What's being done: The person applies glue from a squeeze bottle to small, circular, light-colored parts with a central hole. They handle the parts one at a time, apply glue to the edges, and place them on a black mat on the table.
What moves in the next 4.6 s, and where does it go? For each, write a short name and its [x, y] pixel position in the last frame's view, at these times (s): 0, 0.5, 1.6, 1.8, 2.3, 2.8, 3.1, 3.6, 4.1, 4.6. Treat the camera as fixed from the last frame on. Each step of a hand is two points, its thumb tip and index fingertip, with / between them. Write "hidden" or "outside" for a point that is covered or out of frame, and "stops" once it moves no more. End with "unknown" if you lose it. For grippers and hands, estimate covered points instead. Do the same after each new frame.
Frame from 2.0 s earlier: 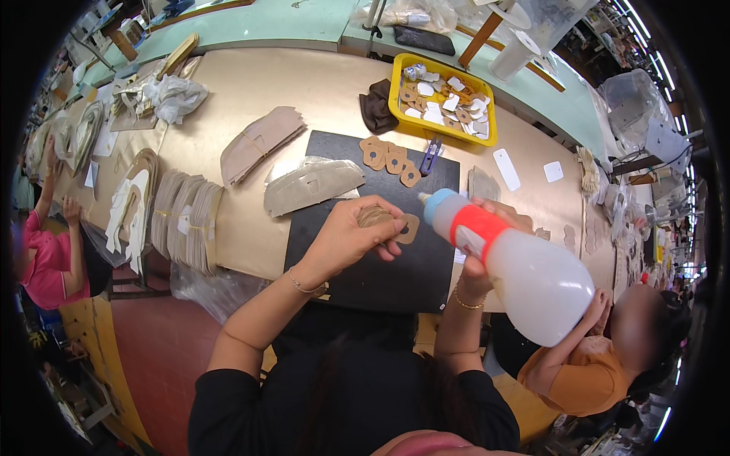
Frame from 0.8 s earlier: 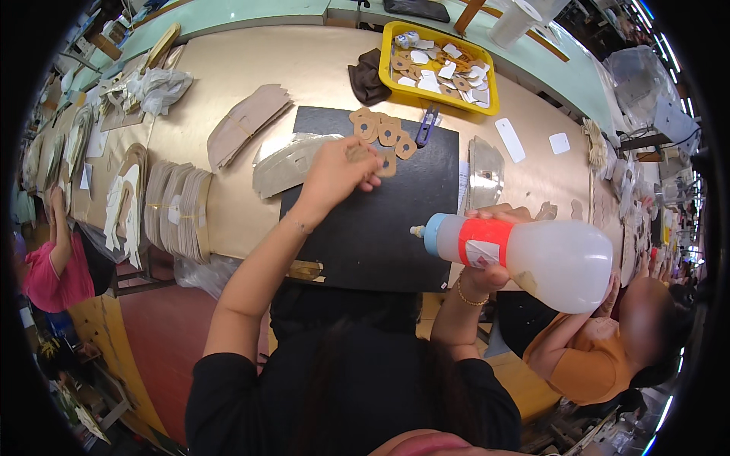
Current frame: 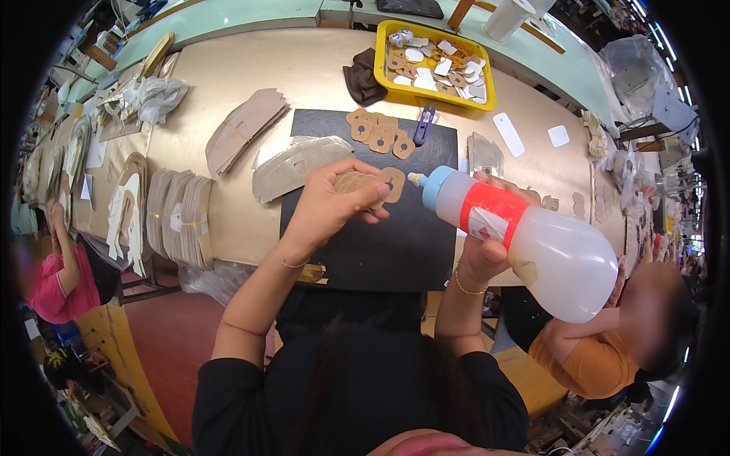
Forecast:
translucent glue squeeze bottle with red label and blue cap: [527, 236] [516, 238] [508, 262] [505, 251] [515, 254] [522, 241] [514, 246] [511, 243] [503, 243] [511, 248]
small stack of tan parts with holes: [355, 184] [367, 197] [363, 189] [363, 184] [382, 138] [368, 177] [373, 186] [373, 190] [371, 185] [359, 122]
tan part with hole: [390, 185] [398, 196] [400, 188] [400, 184] [405, 150] stops
tan part with hole: hidden hidden hidden hidden hidden [393, 184] [402, 195] [404, 198] [402, 189] [377, 137]
left hand: [385, 185]/[383, 175] [397, 197]/[399, 188] [394, 187]/[386, 186] [396, 183]/[388, 184] [401, 148]/[393, 145] [396, 180]/[392, 172] [403, 195]/[398, 188] [403, 196]/[401, 191] [400, 188]/[397, 185] [378, 131]/[372, 130]
right hand: [485, 260]/[514, 182] [460, 260]/[499, 181] [452, 290]/[492, 207] [445, 280]/[482, 200] [468, 281]/[493, 210] [479, 265]/[516, 193] [454, 273]/[503, 193] [458, 263]/[501, 191] [457, 265]/[483, 199] [468, 272]/[489, 208]

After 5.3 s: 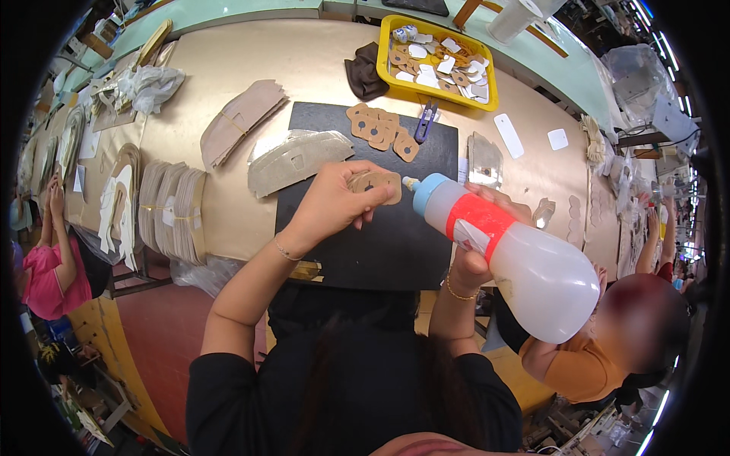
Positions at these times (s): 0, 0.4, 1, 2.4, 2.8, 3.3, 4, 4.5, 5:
translucent glue squeeze bottle with red label and blue cap: [511, 249] [507, 248] [506, 252] [514, 250] [521, 260] [512, 258] [527, 255] [513, 254] [515, 256]
small stack of tan parts with holes: [366, 182] [372, 194] [376, 185] [378, 188] [375, 183] [377, 181] [368, 149] [381, 191] [377, 185]
tan part with hole: hidden hidden hidden [406, 196] [403, 189] [406, 186] [412, 138] stops
tan part with hole: hidden hidden hidden hidden hidden hidden [393, 159] [406, 200] [403, 188]
left hand: [394, 190]/[391, 185] [401, 202]/[400, 200] [401, 185]/[401, 181] [407, 198]/[405, 192] [404, 186]/[404, 186] [404, 184]/[401, 183] [393, 153]/[394, 149] [410, 200]/[406, 194] [403, 188]/[402, 184]
right hand: [457, 273]/[504, 195] [451, 266]/[497, 191] [458, 276]/[488, 204] [460, 274]/[505, 197] [469, 285]/[510, 209] [466, 280]/[490, 211] [492, 274]/[513, 208] [457, 276]/[502, 203] [472, 279]/[499, 205]

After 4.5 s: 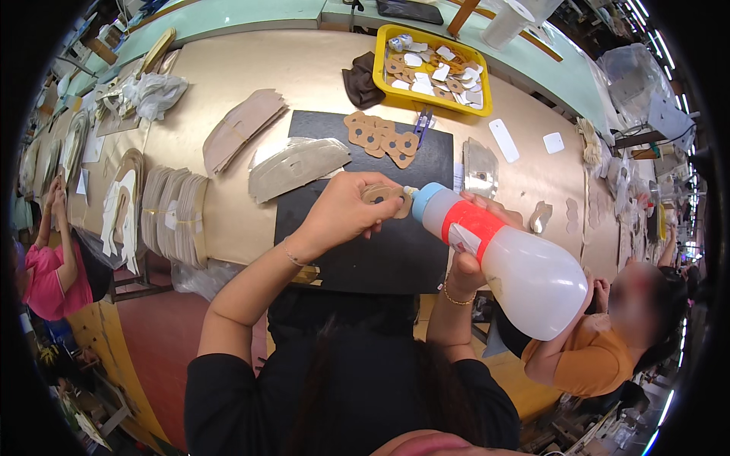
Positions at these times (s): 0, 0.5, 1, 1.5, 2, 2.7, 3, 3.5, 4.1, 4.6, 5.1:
translucent glue squeeze bottle with red label and blue cap: [505, 252] [508, 254] [514, 257] [519, 255] [530, 249] [509, 256] [525, 258] [526, 258] [508, 254] [525, 256] [528, 251]
small stack of tan parts with holes: [376, 195] [373, 189] [369, 183] [370, 132] [368, 160] [372, 187] [365, 181] [368, 186] [380, 200] [345, 136] [352, 151]
tan part with hole: [401, 203] [398, 192] [399, 191] [392, 142] hidden hidden hidden hidden hidden hidden hidden
tan part with hole: hidden hidden hidden hidden [393, 165] [405, 190] [398, 188] [399, 199] [405, 213] [372, 150] hidden
left hand: [404, 203]/[402, 198] [398, 192]/[398, 188] [396, 187]/[397, 187] [390, 142]/[390, 147] [389, 161]/[391, 154] [403, 188]/[401, 185] [393, 186]/[392, 178] [396, 193]/[392, 174] [408, 206]/[391, 184] [370, 144]/[365, 141] [362, 143]/[367, 136]
right hand: [450, 274]/[494, 203] [465, 277]/[492, 205] [480, 294]/[496, 214] [489, 281]/[498, 213] [499, 268]/[517, 204] [452, 264]/[504, 205] [490, 277]/[522, 208] [493, 283]/[519, 205] [450, 274]/[500, 204] [484, 276]/[516, 209] [492, 274]/[516, 204]

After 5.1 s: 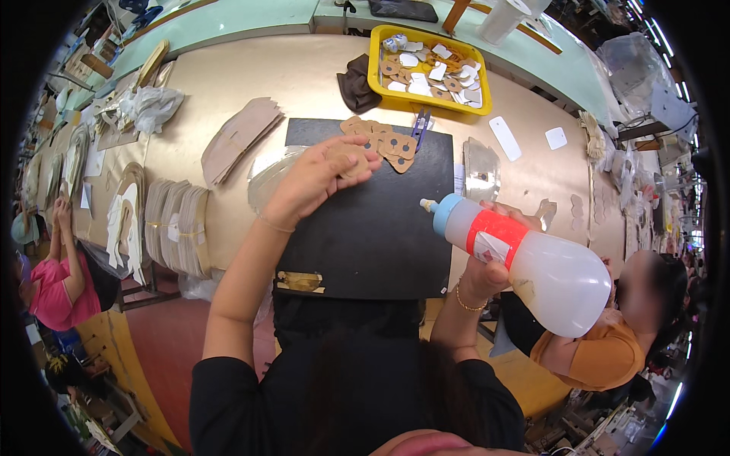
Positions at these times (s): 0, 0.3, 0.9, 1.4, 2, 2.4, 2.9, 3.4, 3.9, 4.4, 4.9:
translucent glue squeeze bottle with red label and blue cap: [528, 258] [518, 261] [504, 260] [505, 269] [511, 270] [519, 261] [508, 266] [521, 270] [502, 269] [524, 266] [531, 267]
small stack of tan parts with holes: [349, 158] [353, 182] [372, 206] [373, 198] [363, 132] [355, 172] [364, 191] [361, 188] [375, 199] [375, 186] [388, 132]
tan part with hole: hidden [384, 189] [401, 211] [401, 199] [379, 139] hidden hidden hidden hidden hidden hidden
tan part with hole: hidden hidden hidden hidden hidden [386, 179] [396, 194] [392, 188] [398, 206] [398, 204] [408, 151]
left hand: [358, 150]/[363, 142] [382, 187]/[378, 182] [401, 211]/[400, 202] [397, 198]/[396, 192] [377, 139]/[374, 136] [381, 177]/[380, 170] [393, 191]/[393, 188] [384, 191]/[387, 180] [396, 201]/[392, 210] [394, 198]/[386, 209] [407, 139]/[397, 142]
right hand: [491, 283]/[516, 208] [469, 287]/[510, 211] [447, 281]/[497, 207] [453, 289]/[487, 216] [465, 294]/[489, 229] [470, 286]/[510, 214] [446, 289]/[497, 214] [474, 294]/[519, 219] [442, 297]/[490, 215] [474, 285]/[524, 217] [484, 284]/[523, 218]

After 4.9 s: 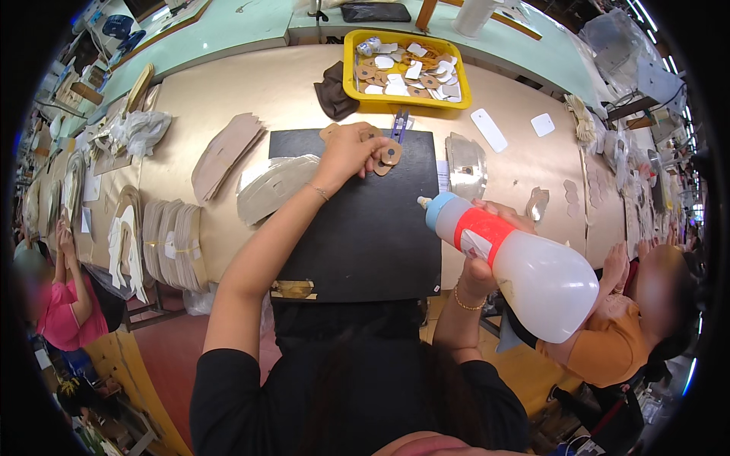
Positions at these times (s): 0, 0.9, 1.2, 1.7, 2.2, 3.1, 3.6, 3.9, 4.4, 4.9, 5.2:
translucent glue squeeze bottle with red label and blue cap: [516, 258] [492, 254] [500, 254] [487, 261] [498, 260] [499, 263] [492, 256] [509, 259] [494, 262] [498, 255] [509, 256]
small stack of tan parts with holes: [367, 136] [362, 200] [357, 199] [357, 195] [353, 181] [345, 195] [348, 197] [343, 195] [345, 202] [354, 204] [341, 143]
tan part with hole: hidden [386, 203] [385, 204] [385, 196] [377, 187] hidden hidden hidden hidden hidden hidden
tan part with hole: hidden hidden hidden hidden hidden [375, 193] [379, 195] [377, 194] [382, 205] [388, 212] [364, 151]
left hand: [386, 141]/[378, 144] [387, 205]/[387, 200] [383, 197]/[386, 199] [381, 192]/[380, 197] [375, 181]/[373, 187] [369, 186]/[371, 183] [373, 190]/[376, 188] [369, 194]/[369, 186] [377, 203]/[375, 197] [381, 211]/[377, 209] [366, 146]/[361, 142]
right hand: [466, 278]/[505, 207] [431, 279]/[480, 200] [444, 274]/[493, 200] [431, 285]/[470, 206] [449, 289]/[473, 216] [444, 287]/[492, 207] [438, 282]/[485, 201] [462, 285]/[507, 208] [438, 289]/[488, 211] [444, 276]/[493, 203] [460, 280]/[503, 205]

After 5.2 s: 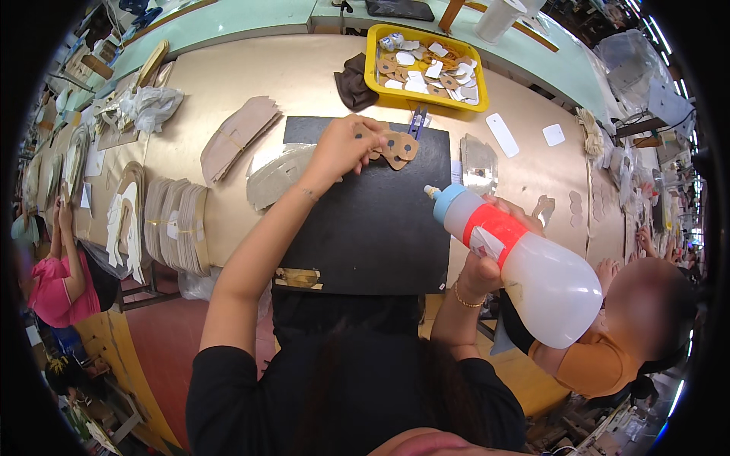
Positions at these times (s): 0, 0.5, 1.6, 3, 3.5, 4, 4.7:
translucent glue squeeze bottle with red label and blue cap: [522, 258] [519, 252] [511, 258] [452, 194] [453, 195] [450, 194] [505, 208]
small stack of tan parts with holes: [359, 133] [342, 135] hidden hidden hidden outside [351, 183]
left hand: [384, 139]/[378, 135] [350, 131]/[353, 107] [307, 78]/[299, 15] [357, 253]/[402, 358] [393, 311]/[429, 341] [353, 20]/outside [363, 182]/[364, 179]
right hand: [476, 277]/[519, 208] [471, 277]/[511, 202] [458, 277]/[494, 207] [461, 202]/[436, 181] [462, 199]/[435, 181] [455, 195]/[442, 179] [511, 223]/[485, 183]

